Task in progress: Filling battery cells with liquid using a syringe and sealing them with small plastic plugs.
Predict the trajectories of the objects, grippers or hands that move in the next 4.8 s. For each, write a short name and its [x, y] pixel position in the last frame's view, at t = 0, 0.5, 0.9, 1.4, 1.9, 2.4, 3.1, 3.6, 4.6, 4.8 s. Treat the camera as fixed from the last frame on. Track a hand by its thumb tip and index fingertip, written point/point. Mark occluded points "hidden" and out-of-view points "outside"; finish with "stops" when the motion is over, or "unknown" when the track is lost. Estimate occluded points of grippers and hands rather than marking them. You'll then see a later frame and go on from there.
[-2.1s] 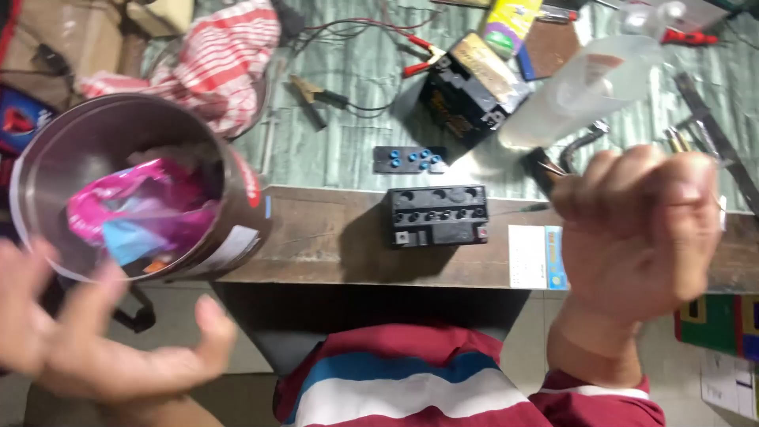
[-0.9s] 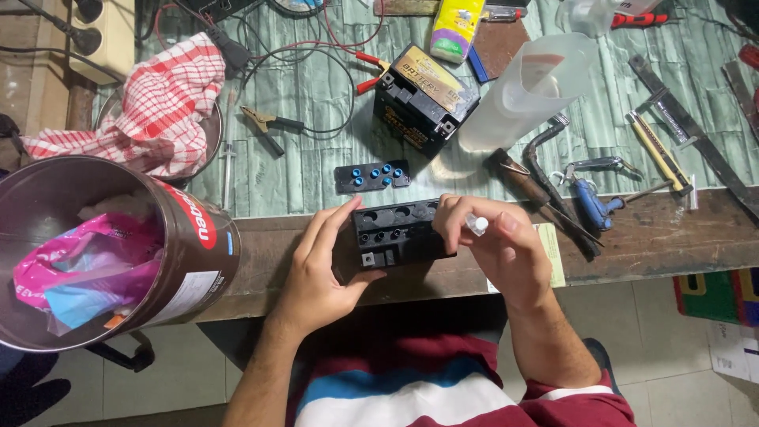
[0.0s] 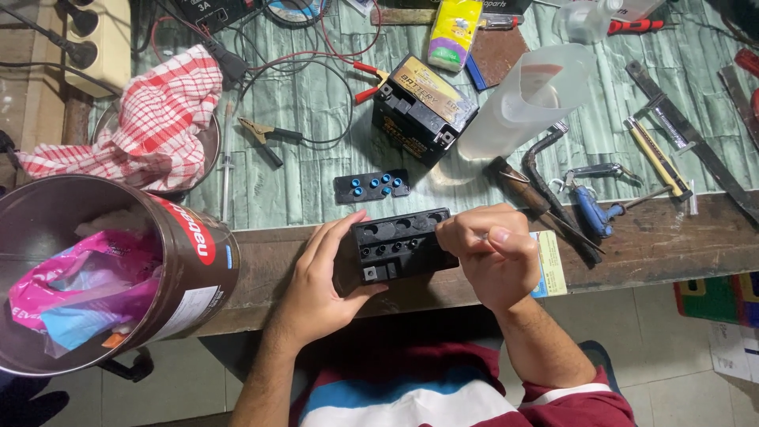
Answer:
left hand: [385, 288]/[363, 211] [407, 278]/[379, 209] [461, 244]/[469, 217] [465, 230]/[466, 224] [464, 234]/[465, 226] [474, 242]/[480, 222] [471, 234]/[469, 231] [475, 241]/[475, 230] [465, 230]/[465, 226] [469, 241]/[464, 231]
right hand: [495, 236]/[493, 258] [480, 236]/[470, 224] [473, 231]/[472, 219] [479, 219]/[476, 226] [488, 221]/[484, 221] [479, 224]/[487, 224] [480, 218]/[479, 226] [504, 227]/[514, 226] [465, 228]/[488, 221] [471, 243]/[487, 209]

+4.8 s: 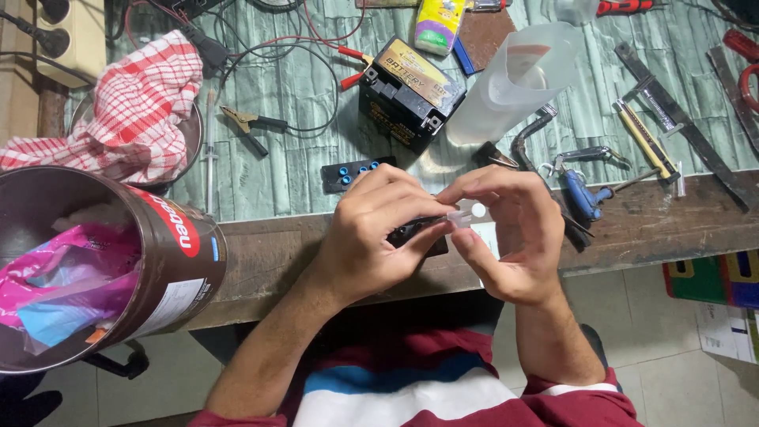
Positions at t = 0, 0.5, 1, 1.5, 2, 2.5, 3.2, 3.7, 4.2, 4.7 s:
left hand: [456, 226]/[451, 215] [401, 223]/[396, 198] [403, 222]/[400, 200] [404, 225]/[402, 201] [413, 224]/[411, 203] [455, 222]/[449, 214] [449, 219]/[444, 216] [447, 222]/[446, 213] [447, 221]/[445, 214] [455, 233]/[453, 216]
right hand: [458, 227]/[474, 192] [487, 208]/[435, 250] [466, 214]/[466, 237] [462, 216]/[473, 237] [458, 223]/[436, 240] [463, 211]/[469, 207] [505, 192]/[489, 205] [464, 211]/[479, 186] [454, 212]/[463, 215] [470, 221]/[471, 216]

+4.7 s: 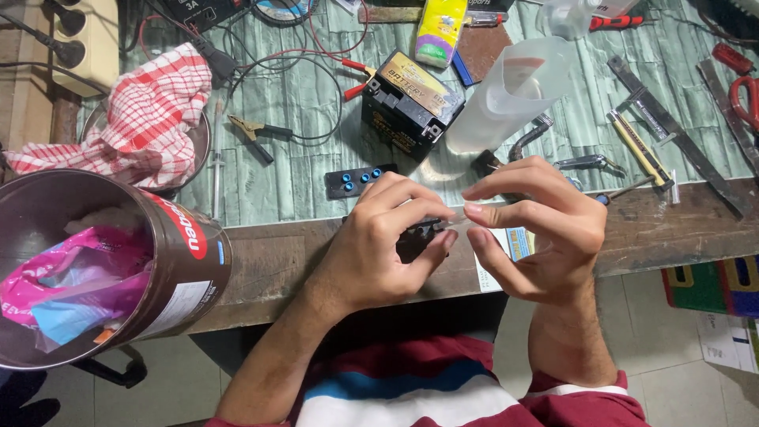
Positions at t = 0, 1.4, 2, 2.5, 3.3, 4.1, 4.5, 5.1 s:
clear syringe with white plunger: [455, 219] [465, 234] [463, 236] [454, 217] [464, 223] [466, 216] stops
left hand: [455, 235]/[453, 219] [464, 211]/[465, 253] [468, 212]/[452, 251] [466, 218]/[461, 211] [456, 199]/[461, 213] [455, 200]/[461, 208] [456, 207]/[462, 210] [482, 219]/[474, 162]
right hand: [469, 222]/[470, 217] [469, 238]/[474, 186] [468, 243]/[464, 188] [454, 238]/[461, 189] [470, 227]/[469, 222] [469, 228]/[469, 215] [469, 226]/[469, 220] [473, 220]/[459, 220]

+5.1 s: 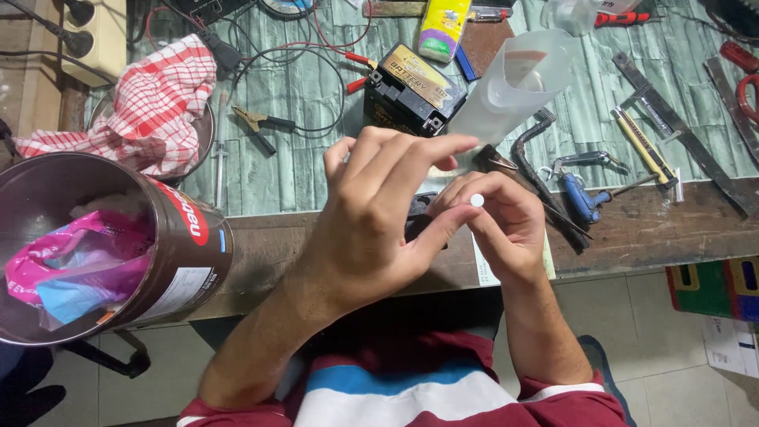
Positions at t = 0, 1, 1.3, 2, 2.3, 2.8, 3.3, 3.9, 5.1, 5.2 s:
clear syringe with white plunger: [467, 205] [306, 256] [295, 251] [323, 246] [332, 244] [304, 249] [306, 230] [270, 227] [466, 211] [471, 204]
round brown tin with pink wrapper and waste inside: [97, 249] [64, 250] [21, 276] [118, 273] [184, 271] [225, 245] [226, 234] [226, 226] [198, 209] [198, 209]
left hand: [478, 205]/[472, 149] [194, 280]/[43, 309] [152, 316]/outside [207, 323]/[103, 360] [250, 342]/[159, 360] [277, 320]/[194, 324] [271, 315]/[178, 308] [266, 309]/[180, 283] [236, 311]/[142, 283] [300, 352]/[241, 342]
right hand: [471, 209]/[458, 210] [294, 316]/[384, 240] [304, 265]/[350, 258] [303, 325]/[370, 254] [435, 266]/[443, 291] [348, 254]/[388, 229] [365, 214]/[352, 207] [304, 209]/[306, 232] [546, 178]/[529, 199] [528, 180]/[517, 207]

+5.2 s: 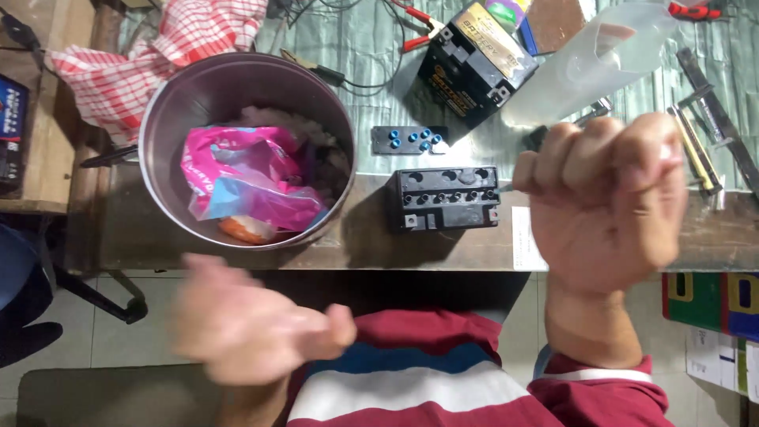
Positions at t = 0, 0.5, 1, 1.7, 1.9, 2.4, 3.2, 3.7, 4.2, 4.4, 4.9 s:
clear syringe with white plunger: [563, 176] [552, 170] [549, 169] [544, 159] [538, 165] [545, 166] [529, 175] [532, 166] [533, 167] [535, 168] [541, 168]
left hand: [339, 312]/[276, 296] [437, 241]/[398, 178] [434, 238]/[391, 168] [435, 238]/[392, 168] [434, 238]/[392, 168] [436, 239]/[393, 167] [499, 183]/[484, 181] [493, 176]/[483, 184] [487, 200]/[479, 184] [483, 207]/[469, 173] [475, 216]/[455, 174]
right hand: [641, 154]/[624, 183] [599, 159]/[568, 181] [593, 160]/[560, 184] [583, 152]/[556, 175] [567, 161]/[549, 187] [583, 161]/[558, 182] [573, 168]/[552, 187] [572, 160]/[561, 173] [566, 165]/[545, 180] [563, 166]/[545, 179] [576, 159]/[547, 162]

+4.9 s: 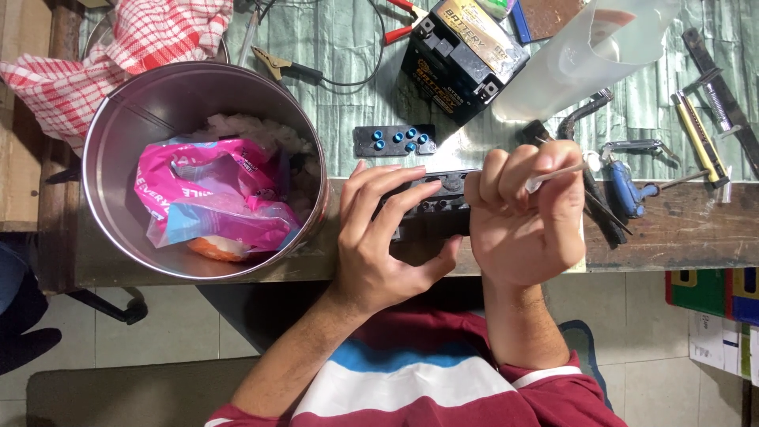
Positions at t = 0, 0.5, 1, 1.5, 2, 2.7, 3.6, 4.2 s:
left hand: [459, 232]/[437, 186] [454, 234]/[430, 183] [451, 240]/[406, 172] [442, 240]/[396, 169] stops
right hand: [565, 176]/[533, 178] [550, 184]/[536, 195] [544, 189]/[529, 203] [547, 186]/[520, 199] [545, 187]/[526, 204] [536, 186]/[519, 200] [555, 185]/[521, 201] [537, 194]/[508, 202]

